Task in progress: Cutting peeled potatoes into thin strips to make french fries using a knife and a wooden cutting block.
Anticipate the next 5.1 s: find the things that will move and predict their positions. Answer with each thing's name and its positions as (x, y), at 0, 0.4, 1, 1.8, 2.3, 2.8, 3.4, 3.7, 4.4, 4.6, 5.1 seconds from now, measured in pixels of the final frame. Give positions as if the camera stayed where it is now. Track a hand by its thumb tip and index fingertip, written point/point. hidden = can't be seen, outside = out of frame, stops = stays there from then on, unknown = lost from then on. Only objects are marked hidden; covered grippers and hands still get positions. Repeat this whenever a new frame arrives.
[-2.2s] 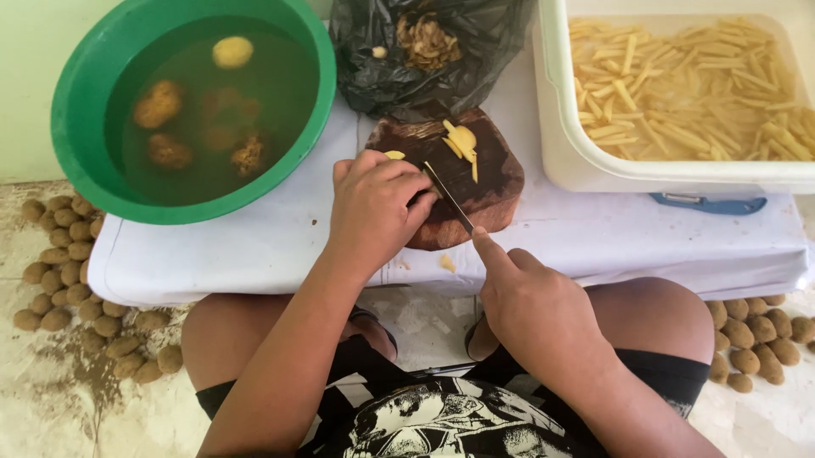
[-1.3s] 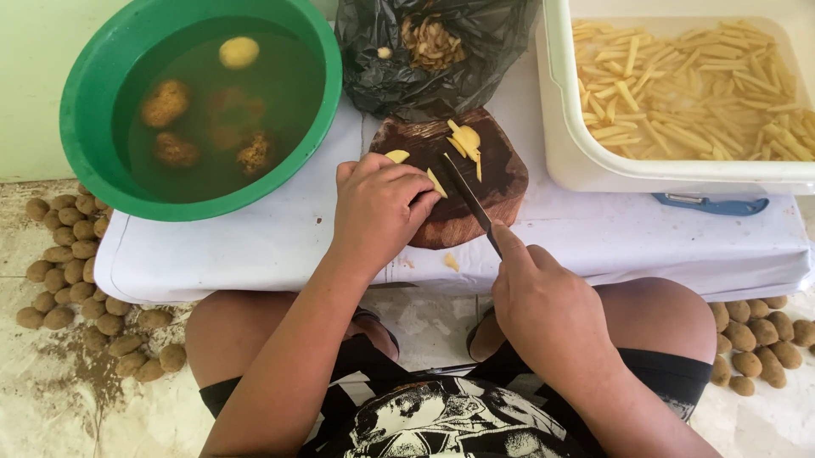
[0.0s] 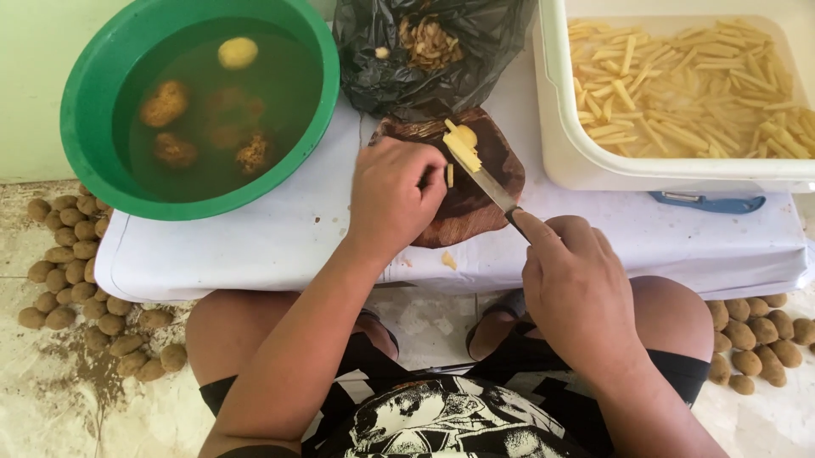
black-handled kitchen knife: (502, 200) (511, 202) (553, 201) (531, 213) (498, 222) (477, 221) (453, 218) (449, 219) (447, 222) (448, 222) (459, 215)
peeled potato piece: (462, 151) (472, 170) (480, 136) stops
peeled potato piece: hidden hidden hidden (390, 159) (397, 174) (412, 187) (422, 190) stops
left hand: (436, 172)/(438, 170) (458, 166)/(467, 162) (438, 153)/(449, 135) (394, 184)/(390, 154) (400, 198)/(401, 152) (412, 200)/(403, 169) (423, 208)/(411, 188) (423, 206)/(411, 183) (421, 206)/(411, 185) (421, 206)/(411, 186) (421, 198)/(414, 182)
right hand: (537, 252)/(520, 212) (553, 253)/(536, 217) (583, 261)/(579, 219) (564, 272)/(560, 233) (533, 277)/(527, 235) (506, 269)/(502, 229) (481, 277)/(474, 229) (477, 289)/(469, 230) (479, 291)/(467, 235) (483, 302)/(470, 232) (489, 276)/(481, 223)

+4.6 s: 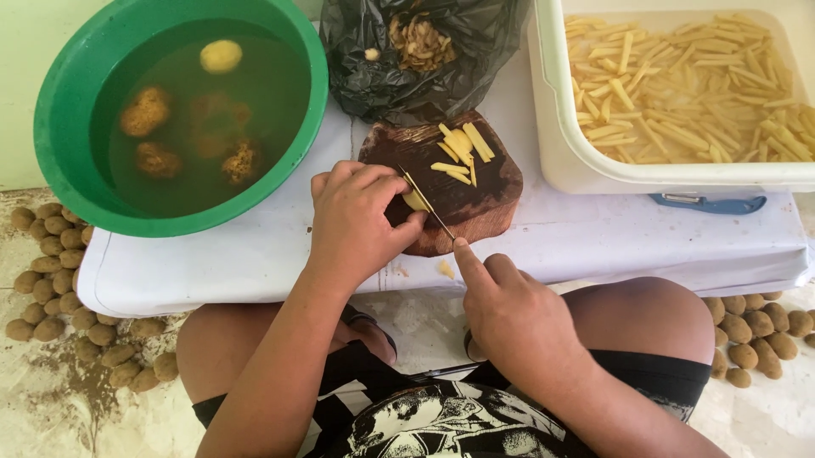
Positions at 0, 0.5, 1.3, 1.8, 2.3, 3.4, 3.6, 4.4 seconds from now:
black-handled kitchen knife: (446, 229) (456, 222) (447, 228) (449, 227) (449, 229) (443, 228) (443, 228) (474, 219)
peeled potato piece: (415, 198) (415, 194) (413, 195) (413, 194) (412, 194) (410, 192) (410, 193) (436, 176)
left hand: (418, 213)/(407, 192) (417, 205)/(409, 188) (413, 203)/(406, 188) (411, 203)/(406, 187) (411, 204)/(404, 190) (406, 204)/(402, 195) stops
right hand: (483, 310)/(468, 239) (488, 284)/(480, 230) (478, 289)/(469, 235) (478, 281)/(467, 231) (478, 278)/(471, 234) (476, 281)/(467, 236) (476, 281)/(465, 236) (515, 269)/(498, 231)

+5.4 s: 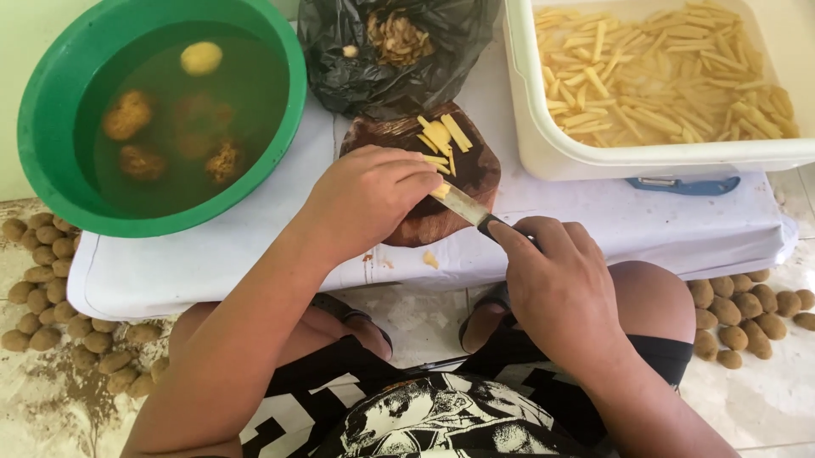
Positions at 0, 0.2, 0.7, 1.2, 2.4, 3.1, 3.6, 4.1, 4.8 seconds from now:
black-handled kitchen knife: (475, 214) (495, 216) (547, 234) (620, 221) (609, 219) (607, 220) (609, 220) (600, 217) (600, 217)
bunch of cut potato strips: (437, 141) (437, 141) (442, 158) (448, 174) hidden hidden (441, 158) (403, 77) (413, 81)
left hand: (424, 195)/(435, 180) (438, 189)/(450, 176) (587, 62)/(606, 25) (437, 172)/(476, 154) (422, 167)/(424, 165) (423, 160)/(424, 157) (429, 143)/(434, 145) (405, 69)/(423, 59) (409, 70)/(419, 61)
right hand: (518, 257)/(495, 223) (531, 261)/(516, 229) (573, 281)/(569, 253) (658, 234)/(649, 225) (638, 243)/(643, 219) (636, 240)/(644, 217) (637, 238)/(645, 216) (640, 241)/(657, 212) (432, 170)/(429, 119)

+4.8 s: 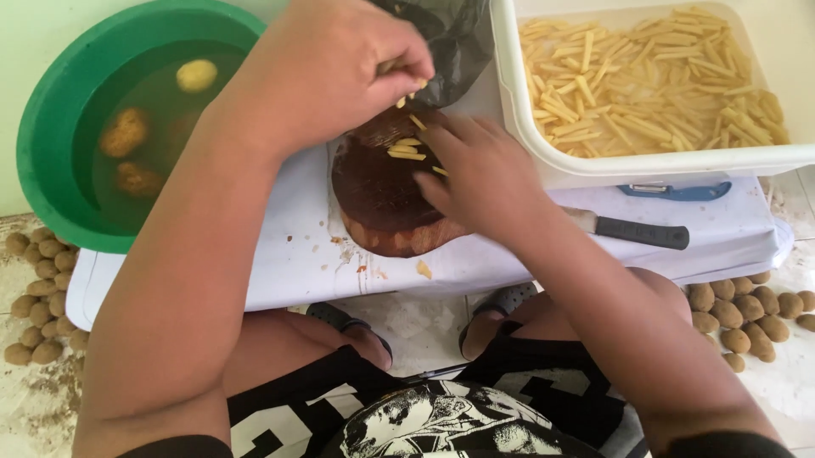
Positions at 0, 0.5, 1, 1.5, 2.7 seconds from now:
bunch of cut potato strips: (407, 90) (401, 90) (395, 137) (368, 140) hidden
black plastic bag of peels: (446, 48) (417, 67) (383, 62) (383, 62) (389, 81)
left hand: (402, 82)/(412, 73) (394, 85)/(405, 75) (392, 142)/(401, 131) (364, 144)/(364, 125) (411, 147)/(406, 149)
right hand: (428, 178)/(425, 127) (411, 167)/(403, 170) (409, 146)/(403, 134) (453, 181)/(433, 173) (454, 190)/(454, 185)

